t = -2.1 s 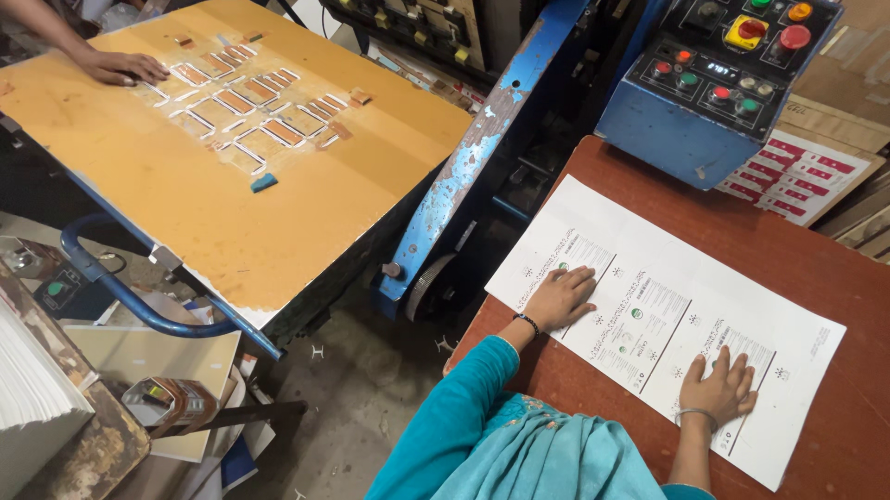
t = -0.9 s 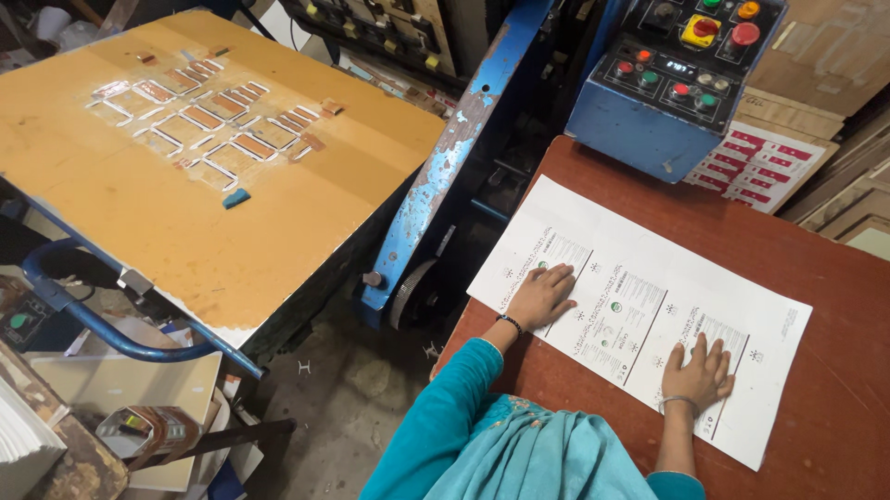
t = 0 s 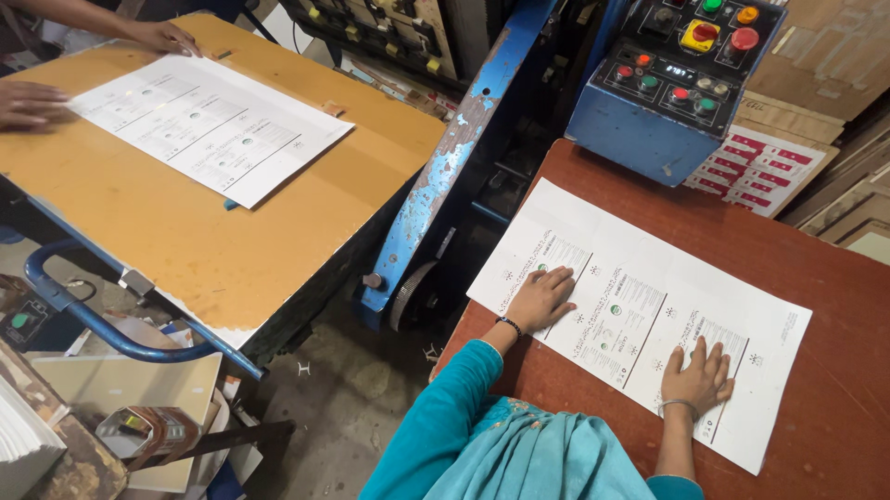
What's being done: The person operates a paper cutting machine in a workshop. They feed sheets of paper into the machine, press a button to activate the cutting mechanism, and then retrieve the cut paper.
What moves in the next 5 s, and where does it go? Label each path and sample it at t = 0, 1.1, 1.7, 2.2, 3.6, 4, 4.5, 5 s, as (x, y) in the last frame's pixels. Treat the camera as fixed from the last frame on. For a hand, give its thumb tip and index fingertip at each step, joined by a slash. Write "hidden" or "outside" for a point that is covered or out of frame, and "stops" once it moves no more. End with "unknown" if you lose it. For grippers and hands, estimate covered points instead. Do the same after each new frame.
printed paper sheet: (209, 128) (209, 128) hidden hidden (639, 244) (653, 348) (660, 343) (640, 314)
left hand: (575, 305)/(571, 283) (570, 305)/(567, 282) (573, 301)/(568, 278) (571, 327)/(568, 302) (413, 237)/(460, 242) (521, 282)/(500, 249) (477, 345)/(497, 301) (493, 341)/(490, 284)
right hand: (678, 343)/(703, 329) (674, 345)/(699, 332) (677, 337)/(702, 321) (677, 367)/(701, 352) outside (789, 463)/(788, 440) (789, 345)/(810, 331) (701, 205)/(697, 199)

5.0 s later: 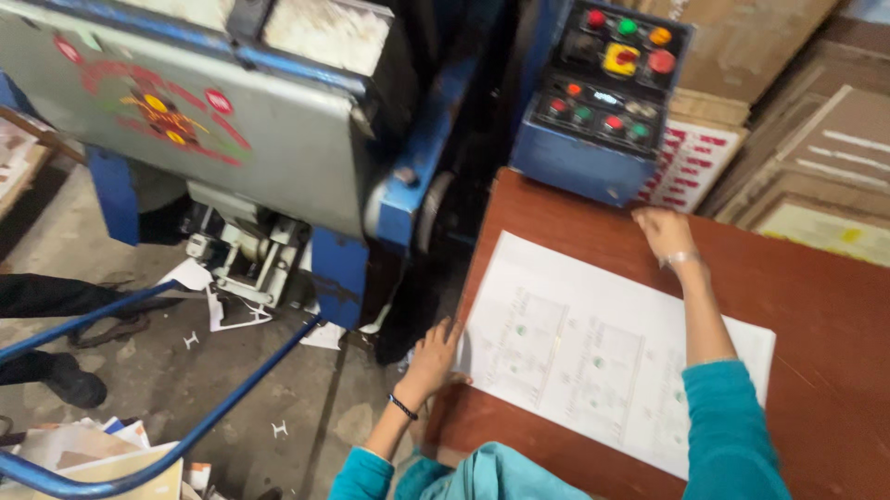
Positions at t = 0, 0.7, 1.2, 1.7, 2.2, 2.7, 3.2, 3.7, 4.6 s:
printed paper sheet: (605, 347) (544, 299) hidden hidden hidden hidden hidden hidden hidden
printed paper sheet: hidden (159, 178) (620, 356) (626, 358) (627, 354) (563, 318) (563, 318) hidden hidden
printed paper sheet: hidden outside outside hidden hidden hidden (272, 177) (650, 376) (624, 349)
left hand: (466, 382)/(453, 324) (370, 320)/(398, 308) (480, 328)/(481, 327) (469, 401)/(473, 348) (476, 382)/(477, 343) (464, 340)/(455, 321) (374, 326)/(411, 313) (509, 323)/(506, 322) (468, 371)/(475, 337)
right hand: (640, 215)/(635, 209) (353, 186)/(331, 182) (800, 439)/(789, 415) (737, 318)/(775, 297) (723, 323)/(743, 296) (466, 76)/(471, 49) (435, 182)/(405, 171) (829, 450)/(826, 433) (733, 324)/(758, 298)

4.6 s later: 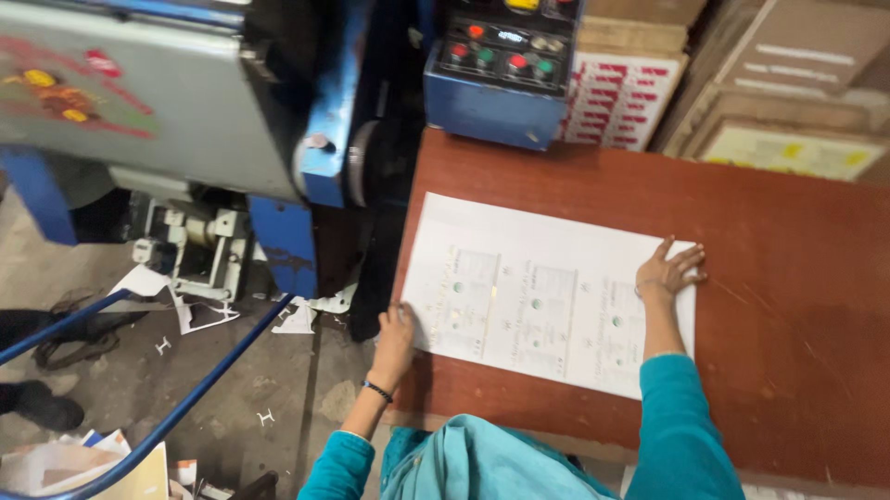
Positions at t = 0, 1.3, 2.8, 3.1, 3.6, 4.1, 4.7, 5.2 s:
printed paper sheet: (545, 294) (591, 333) hidden hidden hidden hidden hidden hidden
printed paper sheet: hidden (464, 243) (555, 285) stops
left hand: (402, 336)/(405, 303) (272, 285)/(321, 263) (404, 340)/(385, 302) (354, 327)/(341, 316) (284, 307)/(315, 295) (400, 336)/(413, 334) (552, 467)/(603, 429) (526, 481)/(564, 450)
right hand: (651, 257)/(671, 229) (704, 169)/(688, 143) (548, 182)/(536, 180) (300, 79)/(298, 51) (287, 144)/(268, 142) (480, 289)/(475, 267) (483, 289)/(482, 281) (474, 279)/(473, 279)

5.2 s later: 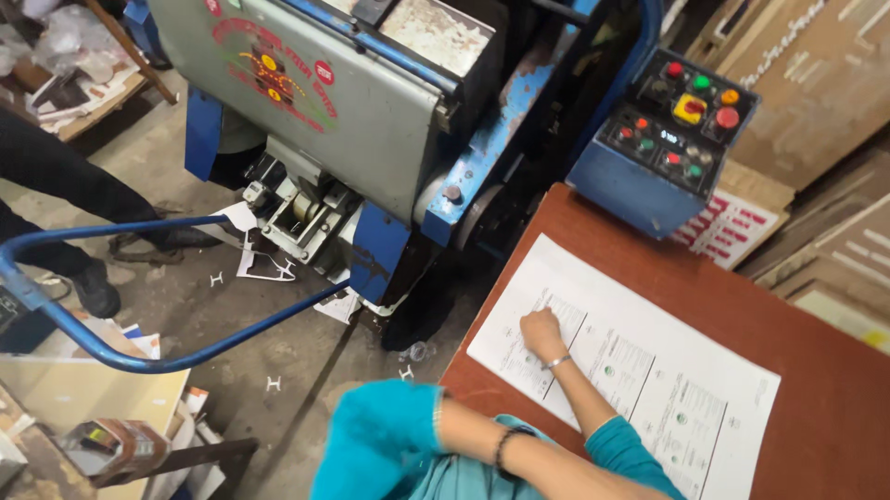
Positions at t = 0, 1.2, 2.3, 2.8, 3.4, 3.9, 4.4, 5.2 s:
pair of printed paper sheets: hidden hidden (373, 44) (538, 16) (708, 358) (622, 370) (615, 378) (580, 366)
left hand: outside outside outside outside (428, 346)/(439, 357) (500, 331)/(494, 328) (487, 313)/(474, 305) (469, 378)/(478, 339)
right hand: (536, 330)/(534, 331) (546, 199)/(544, 199) (427, 30)/(400, 14) (598, 23)/outside outside outside (753, 495)/(775, 472) (751, 389)/(786, 368)

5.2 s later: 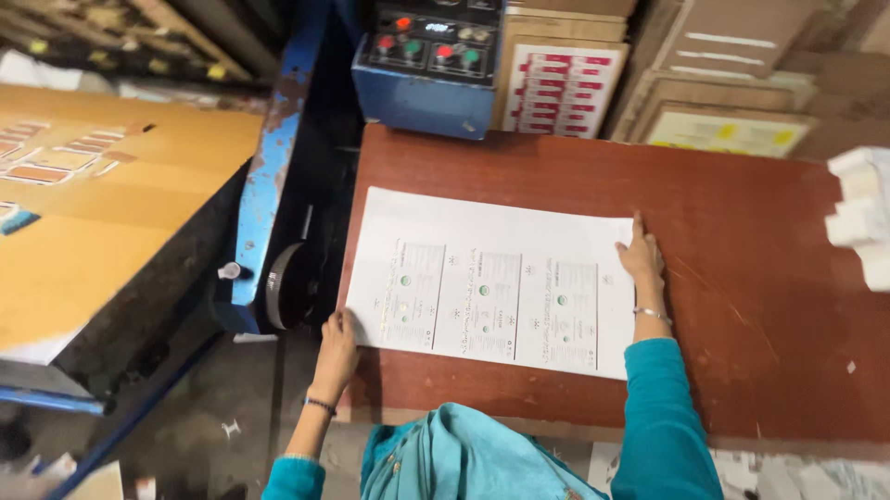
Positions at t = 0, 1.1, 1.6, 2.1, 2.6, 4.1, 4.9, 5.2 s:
pair of printed paper sheets: (489, 282) (518, 271) (527, 261) (527, 261) (527, 261) hidden hidden hidden
printed paper sheet: hidden hidden hidden hidden outside (495, 276) (439, 224) (439, 224)
printed paper sheet: hidden hidden hidden hidden hidden hidden outside (228, 223)
left hand: (352, 348)/(343, 309) (355, 315)/(350, 301) (359, 325)/(355, 309) (315, 308)/(314, 297) (245, 296)/(268, 285) (358, 329)/(356, 302) (301, 311)/(302, 302) (208, 301)/(244, 282)
right hand: (614, 245)/(636, 214) (482, 238)/(500, 206) (447, 262)/(458, 235) (279, 37)/(281, 25) (200, 203)/(177, 205) (594, 234)/(615, 203) (113, 160)/(81, 157) (364, 189)/(331, 182)

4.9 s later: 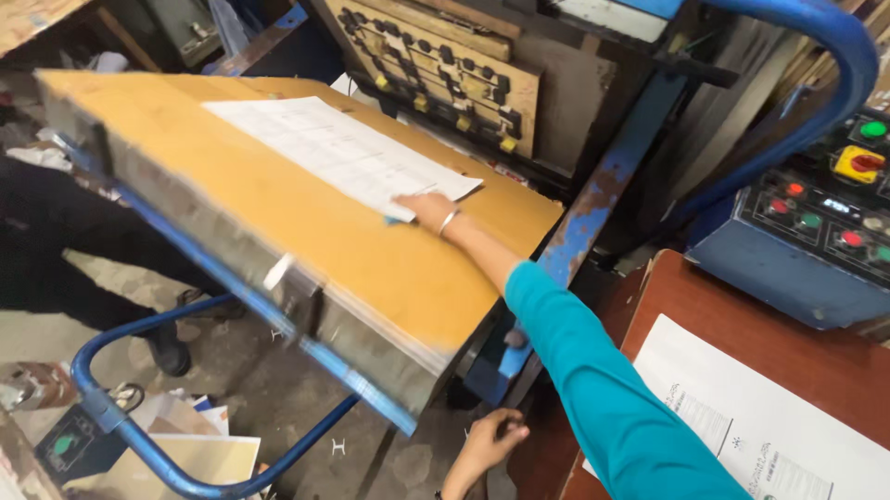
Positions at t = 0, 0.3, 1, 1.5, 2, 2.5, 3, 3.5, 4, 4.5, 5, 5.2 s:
printed paper sheet: (341, 153) (525, 330) outside (760, 499) (759, 472) (759, 472) (759, 472) hidden hidden hidden hidden hidden
printed paper sheet: hidden (232, 283) hidden hidden hidden (353, 159) outside outside outside (775, 453) stops
printed paper sheet: hidden hidden hidden hidden hidden hidden (380, 274) hidden hidden hidden (327, 163) (459, 258)
left hand: (524, 428)/(517, 412) (459, 388)/(494, 381) (587, 488)/(579, 488) (580, 480)/(590, 447) (592, 489)/(579, 427) (523, 406)/(523, 397) (539, 394)/(576, 398) (611, 483)/(602, 413) (586, 475)/(597, 438) (602, 441)/(587, 408) (523, 390)/(530, 393) (478, 375)/(512, 374)
right hand: (418, 210)/(396, 199) (713, 377)/(676, 352) outside outside (731, 311)/(728, 288) (422, 215)/(402, 206) outside outside outside (762, 280)/(747, 269) (419, 216)/(397, 203) (566, 298)/(540, 285)

